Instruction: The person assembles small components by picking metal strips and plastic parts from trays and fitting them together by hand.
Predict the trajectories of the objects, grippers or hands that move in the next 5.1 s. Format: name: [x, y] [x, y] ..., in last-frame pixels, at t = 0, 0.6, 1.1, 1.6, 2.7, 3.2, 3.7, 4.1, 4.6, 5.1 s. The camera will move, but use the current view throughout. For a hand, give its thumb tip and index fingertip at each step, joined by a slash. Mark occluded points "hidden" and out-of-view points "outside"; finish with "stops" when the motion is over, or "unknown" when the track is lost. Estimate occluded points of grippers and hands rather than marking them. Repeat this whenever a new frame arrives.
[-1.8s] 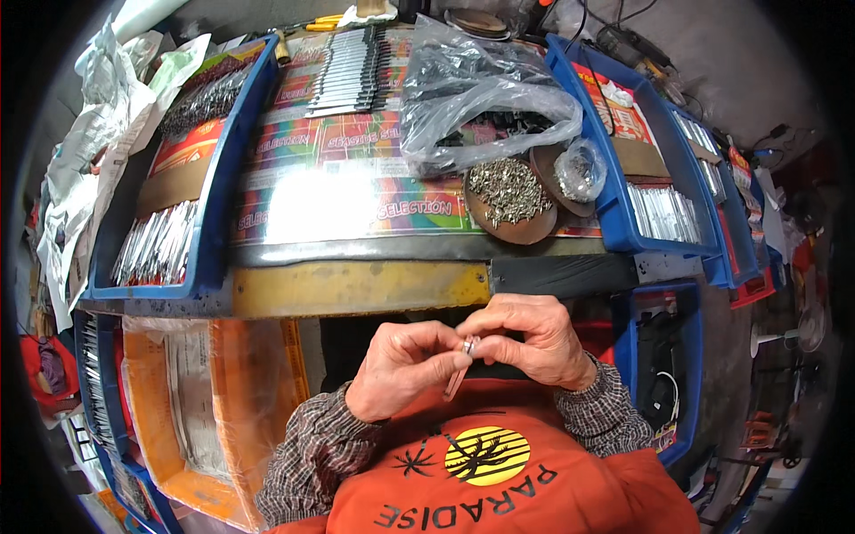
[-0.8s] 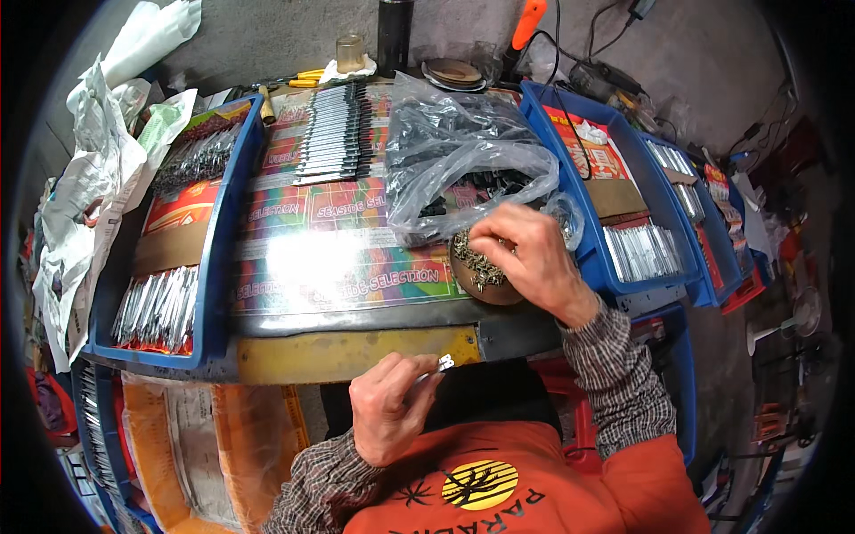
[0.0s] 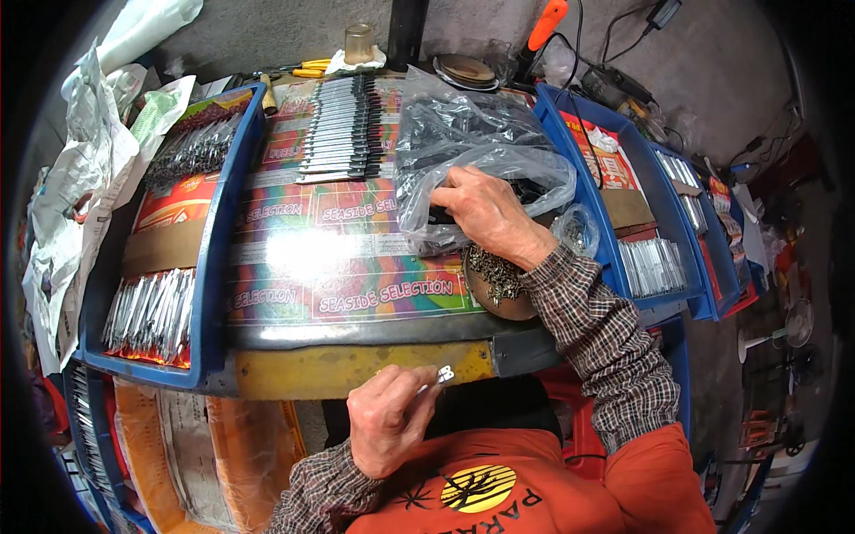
silver metal strip assembly: [430, 383] [427, 385] [441, 402] [460, 418] [465, 423] [464, 433] [467, 439] [467, 438] [466, 438] [470, 428]
black plastic part: hidden [468, 201] [518, 348] [501, 390] [479, 416] [482, 425] [482, 433] [483, 433] [483, 434] [486, 421]
left hand: [432, 386]/[433, 374] [432, 386]/[431, 376] [447, 403]/[448, 393] [463, 419]/[468, 407] [462, 429]/[464, 419] [464, 439]/[466, 428] [464, 444]/[467, 433] [466, 444]/[468, 432] [466, 442]/[468, 432] [467, 434]/[470, 422]
right hand: [450, 201]/[439, 201] [479, 205]/[472, 193] [516, 357]/[514, 337] [500, 396]/[496, 377] [482, 413]/[471, 408] [479, 436]/[472, 417] [479, 439]/[474, 428] [482, 437]/[478, 426] [480, 438]/[476, 429] [486, 427]/[485, 410]

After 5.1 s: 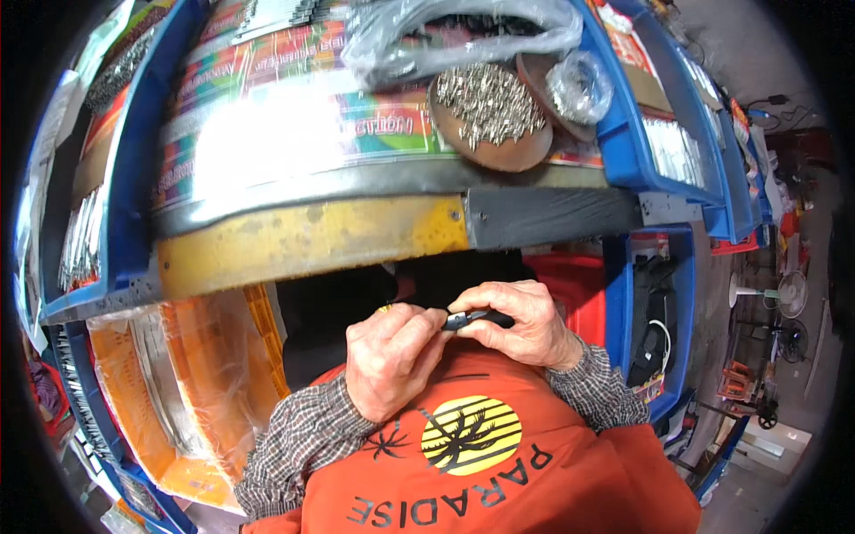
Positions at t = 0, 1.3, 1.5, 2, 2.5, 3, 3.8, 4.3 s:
silver metal strip assembly: [441, 326] [404, 295] [409, 295] [420, 308] hidden hidden hidden hidden
black plastic part: [462, 318] [428, 284] [432, 284] [435, 304] [434, 307] [428, 315] [430, 279] [430, 278]
left hand: [438, 333]/[441, 318] [406, 300]/[405, 283] [408, 303]/[407, 286] [422, 317]/[418, 301] [420, 321]/[421, 303] [413, 316]/[420, 302] [404, 298]/[406, 283] [404, 295]/[406, 280]
right hand: [462, 325]/[460, 302] [494, 179]/[496, 158] [501, 174]/[506, 163] [448, 297]/[450, 284] [454, 305]/[447, 288] [454, 318]/[443, 294] [490, 177]/[501, 141] [500, 173]/[505, 163]

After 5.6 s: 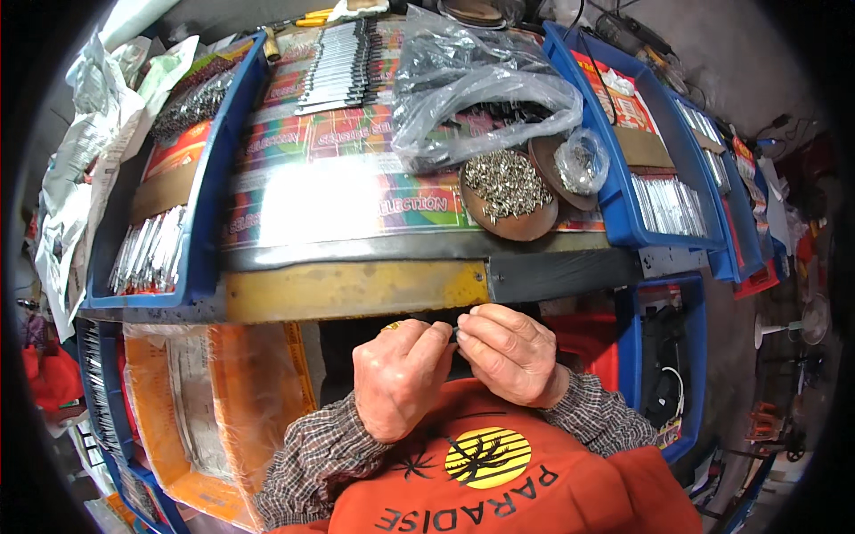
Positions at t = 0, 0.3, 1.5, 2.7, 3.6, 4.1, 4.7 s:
black plastic part: [454, 336] [423, 271] [359, 112] stops
silver metal strip: hidden hidden hidden hidden hidden [179, 211] [339, 262]
silver metal strip: hidden hidden hidden hidden hidden [638, 186] [666, 173]
left hand: [438, 345]/[446, 330] [403, 285]/[404, 264] [334, 117]/[342, 109] [179, 225]/[186, 219] [148, 215]/[145, 213] [173, 230]/[175, 212] [334, 270]/[343, 258]
right hand: [471, 348]/[463, 333] [492, 294]/[492, 279] [482, 288]/[483, 273] [497, 276]/[495, 268] [658, 191]/[653, 183] [639, 189]/[635, 175] [658, 185]/[662, 184]

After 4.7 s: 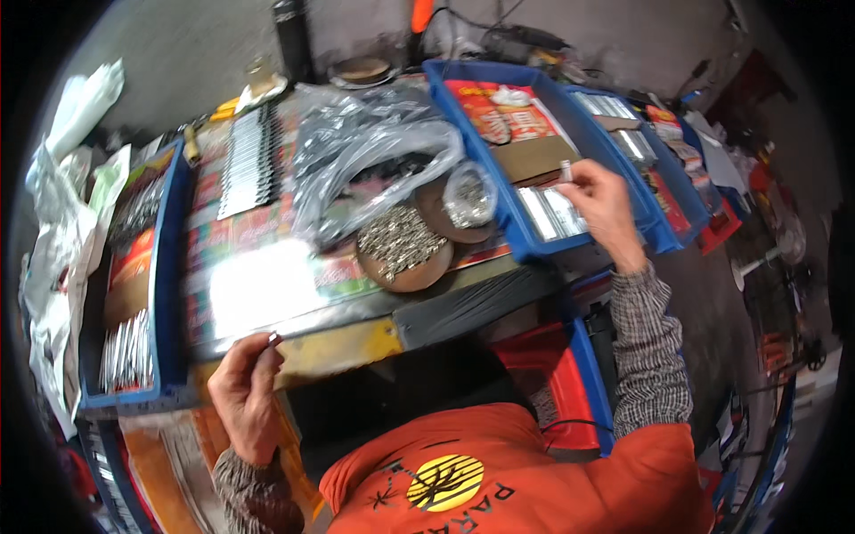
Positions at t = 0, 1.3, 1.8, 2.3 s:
silver metal strip: [272, 342] [388, 391] stops
silver metal strip: [565, 174] [392, 390] stops
left hand: [270, 349]/[276, 338] [383, 388]/[385, 377] [385, 387]/[390, 377] [389, 389]/[394, 386]
right hand: [559, 189]/[564, 186] [389, 400]/[367, 361] [391, 397]/[369, 360] [397, 392]/[374, 355]

